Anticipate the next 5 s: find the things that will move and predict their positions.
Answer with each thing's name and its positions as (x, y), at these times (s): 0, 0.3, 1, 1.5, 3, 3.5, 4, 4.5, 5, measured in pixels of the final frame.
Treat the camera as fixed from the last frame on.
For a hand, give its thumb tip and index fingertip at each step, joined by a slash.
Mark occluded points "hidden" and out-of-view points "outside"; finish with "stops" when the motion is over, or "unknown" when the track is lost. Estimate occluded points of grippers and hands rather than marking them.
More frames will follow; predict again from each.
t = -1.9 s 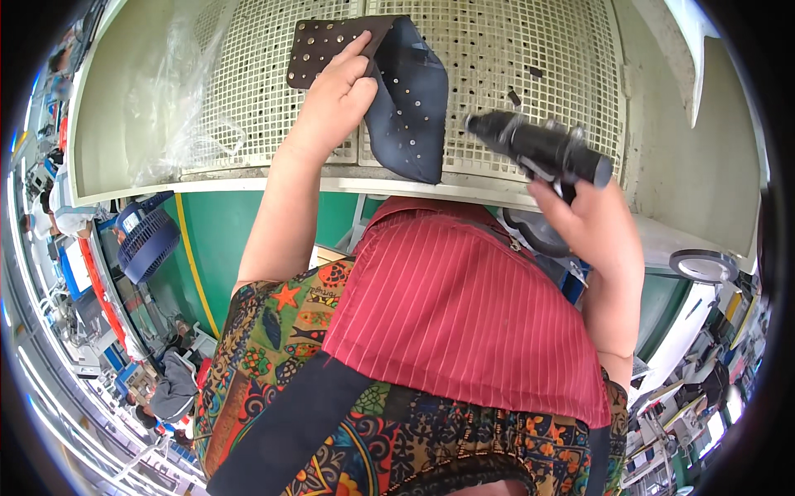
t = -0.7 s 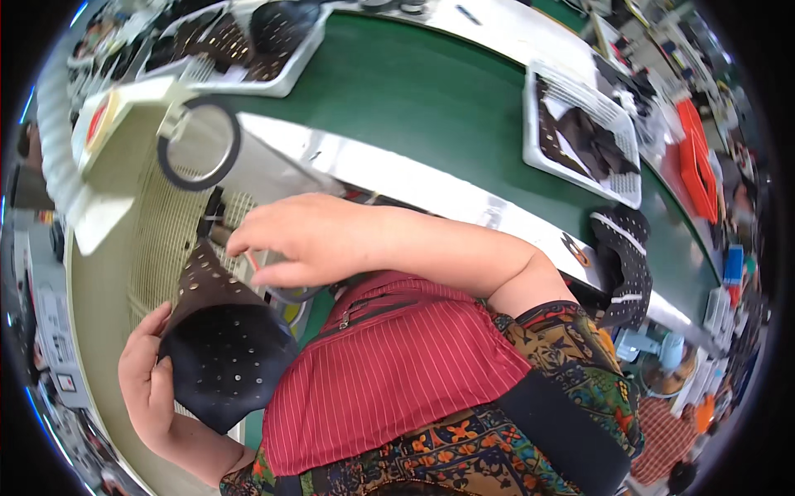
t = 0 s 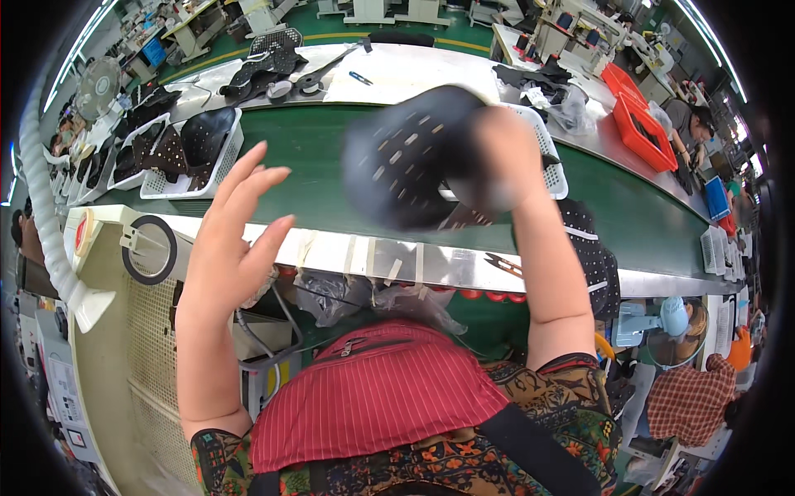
black spray gun: (177, 310) (177, 310) (177, 310) (177, 310) (177, 310) (177, 310) (177, 310) (192, 298) (132, 376)
brown studded boot upper: (420, 161) (540, 116) (522, 143) (522, 143) hidden hidden hidden hidden hidden
brown studded boot upper: (445, 158) (445, 158) (445, 158) (445, 158) (195, 395) (197, 449) (176, 427) stops
left hand: (281, 221)/(281, 172) (233, 296)/(227, 268) (264, 348)/(259, 330) (280, 349)/(276, 332) (151, 437)/(150, 435) (158, 469)/(152, 462) (159, 434)/(163, 435) (163, 442)/(169, 441) (161, 436)/(162, 431)
right hand: (482, 125)/(476, 110) (577, 116)/(574, 115) (482, 175)/(491, 168) (472, 161)/(473, 144) (150, 368)/(140, 362) (170, 406)/(165, 407) (152, 357)/(147, 350) (201, 299)/(210, 299) (148, 385)/(145, 374)

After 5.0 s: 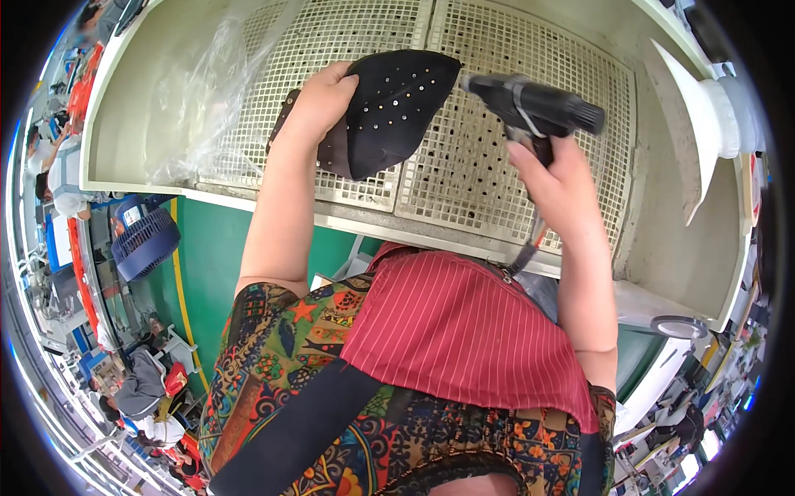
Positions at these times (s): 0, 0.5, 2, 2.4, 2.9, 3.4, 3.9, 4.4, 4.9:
black spray gun: (532, 109) (534, 108) (485, 161) (499, 162) (502, 172) (413, 170) (413, 169) (460, 181) (537, 156)
brown studded boot upper: (379, 114) (373, 116) (373, 128) (375, 127) (355, 149) (339, 163) (341, 158) (355, 147) (360, 140)
left hand: (359, 79)/(366, 74) (359, 81)/(369, 70) (350, 102)/(353, 96) (352, 103)/(354, 99) (323, 152)/(327, 137) (306, 164)/(311, 148) (309, 165)/(314, 146) (323, 152)/(323, 132) (327, 138)/(329, 123)
right hand: (514, 150)/(524, 130) (520, 149)/(530, 130) (483, 196)/(489, 166) (498, 200)/(506, 169) (494, 217)/(493, 192) (419, 214)/(420, 181) (418, 212)/(419, 180) (459, 223)/(456, 192) (525, 200)/(525, 174)

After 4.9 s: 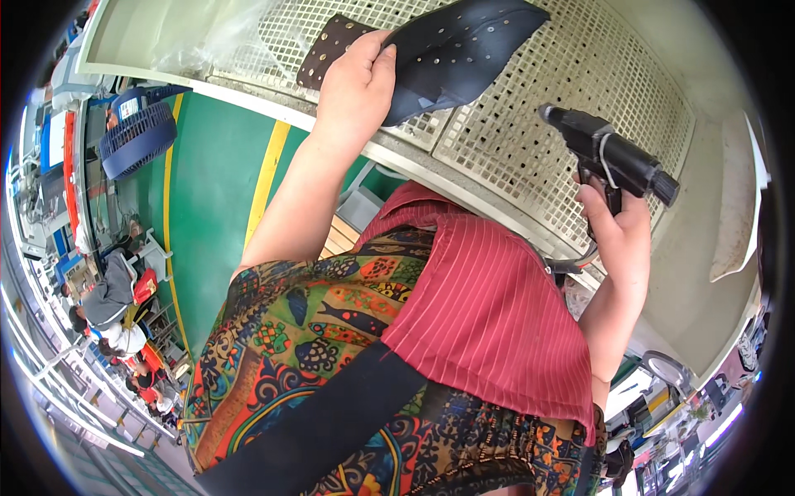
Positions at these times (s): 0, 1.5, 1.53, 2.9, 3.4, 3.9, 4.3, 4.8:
black spray gun: (605, 151) (618, 224) (618, 224) (618, 224) (618, 224) (615, 183) (629, 179) (632, 129)
brown studded boot upper: (437, 60) (608, 107) (607, 104) (446, 67) (501, 31) (502, 64) (499, 65) (503, 52)
left hand: (389, 48)/(393, 34) (488, 95)/(520, 114) (487, 96)/(522, 115) outside outside (554, 12)/(557, 5) (552, 16)/(533, 8) (555, 6)/outside
right hand: (583, 189)/(588, 163) (709, 105)/(704, 84) (709, 104)/(704, 83) (530, 9)/outside (608, 93)/(620, 74) (614, 218)/(605, 218) (604, 201)/(603, 181) (583, 155)/(614, 130)

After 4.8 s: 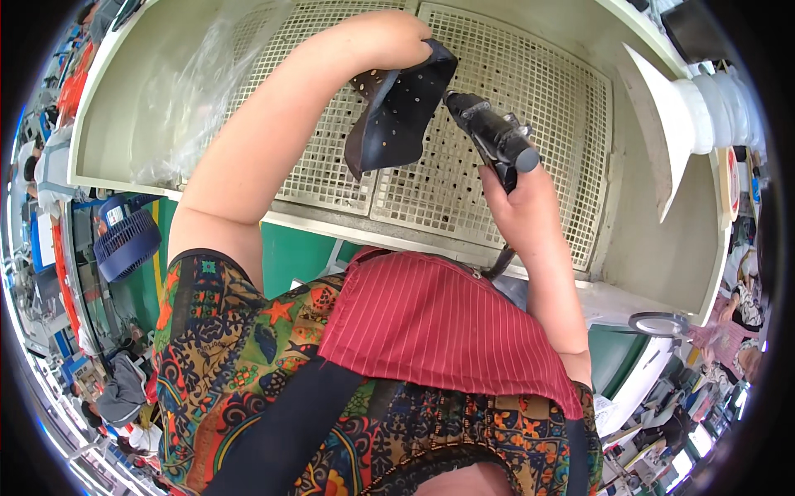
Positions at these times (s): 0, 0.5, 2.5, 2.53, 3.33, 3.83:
black spray gun: (493, 134) (489, 146) (501, 169) (509, 163) (544, 197) (544, 197)
brown studded boot upper: (397, 112) (399, 113) (370, 150) (371, 149) (584, 468) (580, 432)
left hand: (425, 51)/(413, 49) (423, 53)/(420, 57) (360, 109)/(356, 98) (358, 106)/(356, 94) (577, 370)/(589, 360) (582, 457)/(618, 462)
right hand: (484, 173)/(506, 138) (495, 191)/(514, 147) (498, 213)/(505, 179) (505, 209)/(511, 180) (543, 400)/(591, 375) (598, 449)/(605, 446)

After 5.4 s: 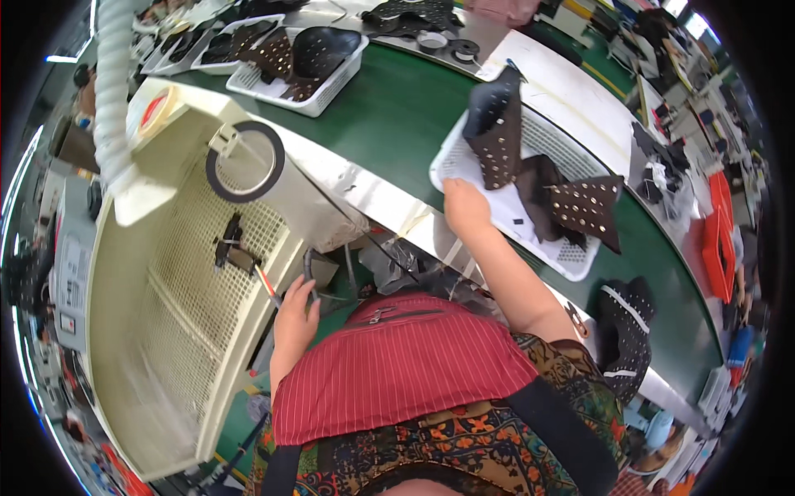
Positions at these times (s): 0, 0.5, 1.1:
white plastic basket: (524, 192) (507, 161) (521, 179)
left hand: (317, 304)/(311, 284) (338, 290)/(337, 283) (464, 305)/(474, 298)
right hand: (451, 195)/(449, 192) (419, 194)/(420, 181) (495, 342)/(496, 335)

